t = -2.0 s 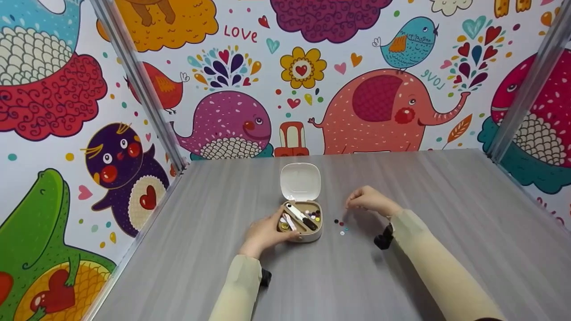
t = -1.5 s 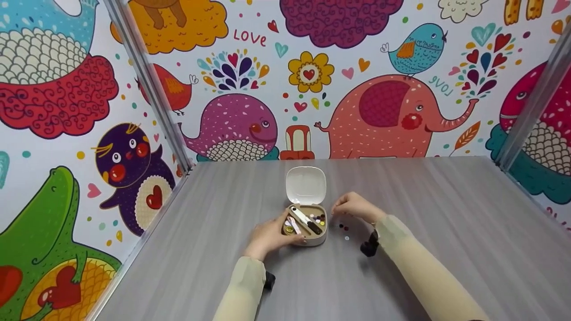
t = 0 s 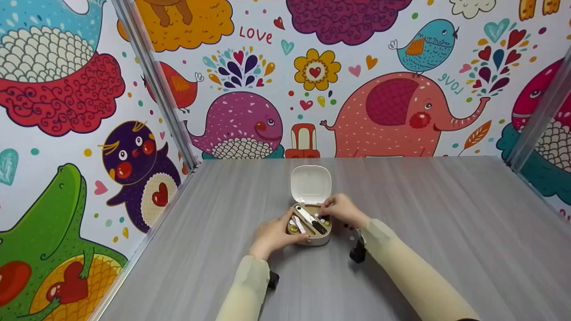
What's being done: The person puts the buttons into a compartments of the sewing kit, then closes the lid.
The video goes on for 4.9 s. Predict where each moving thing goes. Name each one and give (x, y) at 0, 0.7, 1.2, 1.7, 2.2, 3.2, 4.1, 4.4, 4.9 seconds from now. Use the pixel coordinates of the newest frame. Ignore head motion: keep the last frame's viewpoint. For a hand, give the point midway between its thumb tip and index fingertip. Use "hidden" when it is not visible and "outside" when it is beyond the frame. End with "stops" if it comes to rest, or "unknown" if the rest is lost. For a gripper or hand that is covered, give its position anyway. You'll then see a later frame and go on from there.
light blue button: (356, 232) (356, 232) (356, 232) (356, 233) (356, 234) (360, 227) (361, 208) (360, 206) (357, 204)
right hand: (320, 217) (351, 221) (356, 233) (355, 236) (357, 237) (359, 232) (361, 212) stops

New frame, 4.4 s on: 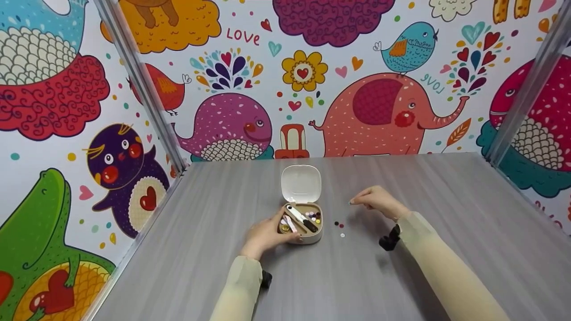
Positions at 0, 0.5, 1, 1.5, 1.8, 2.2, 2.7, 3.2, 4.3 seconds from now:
light blue button: (350, 203) (347, 202) (331, 204) (319, 205) (316, 209) (314, 211) hidden hidden (314, 214)
right hand: (350, 208) (347, 207) (331, 206) (320, 209) (317, 212) (316, 214) (317, 215) (316, 214) (340, 229)

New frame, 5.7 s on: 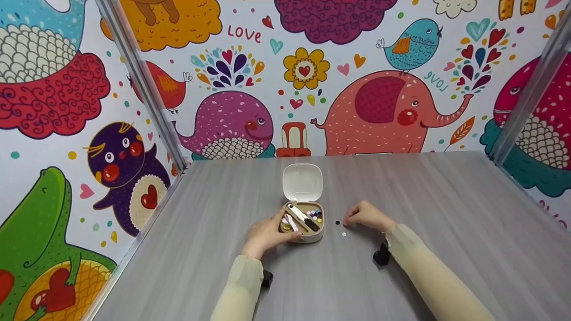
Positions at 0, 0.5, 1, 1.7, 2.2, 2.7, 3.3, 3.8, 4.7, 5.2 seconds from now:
red button: (344, 225) (346, 222) (351, 210) (353, 203) (352, 206) (350, 204) (339, 203) (330, 204) (317, 206) (311, 208)
right hand: (345, 228) (347, 224) (352, 214) (352, 205) (352, 208) (348, 206) (339, 205) (329, 206) (317, 210) (310, 211)

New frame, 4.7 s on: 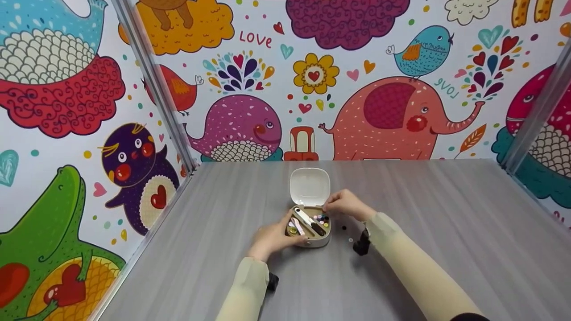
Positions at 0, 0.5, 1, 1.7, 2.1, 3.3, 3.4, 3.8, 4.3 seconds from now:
red button: (324, 210) (317, 212) (315, 214) stops
right hand: (324, 214) (317, 215) (314, 216) (313, 217) (312, 217) (346, 223) (347, 225) (345, 230) (343, 231)

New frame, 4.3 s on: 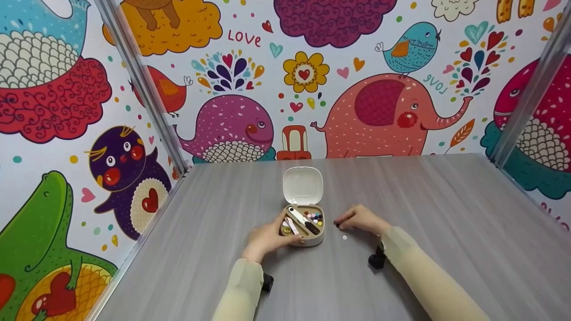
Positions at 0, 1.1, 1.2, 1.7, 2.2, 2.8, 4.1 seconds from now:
black button: (337, 226) (341, 226) (341, 225) (345, 218) (347, 210) (346, 205) (324, 208)
right hand: (337, 228) (341, 229) (341, 228) (344, 221) (346, 213) (344, 208) (322, 212)

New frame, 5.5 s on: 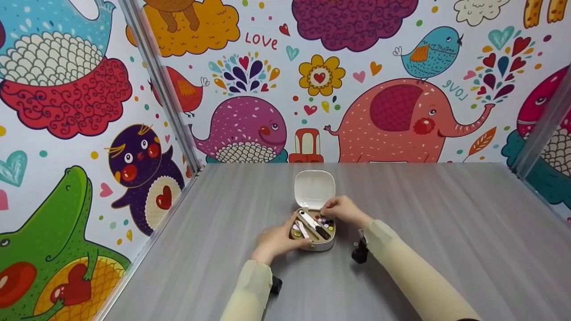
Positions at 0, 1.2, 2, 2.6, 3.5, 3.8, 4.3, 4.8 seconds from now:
white button: (355, 243) (355, 243) (355, 243) (356, 244) (357, 243) (357, 241) (358, 235) (361, 223)
right hand: (321, 218) (328, 216) (356, 240) (353, 246) (355, 245) (355, 243) (357, 237) (360, 225)

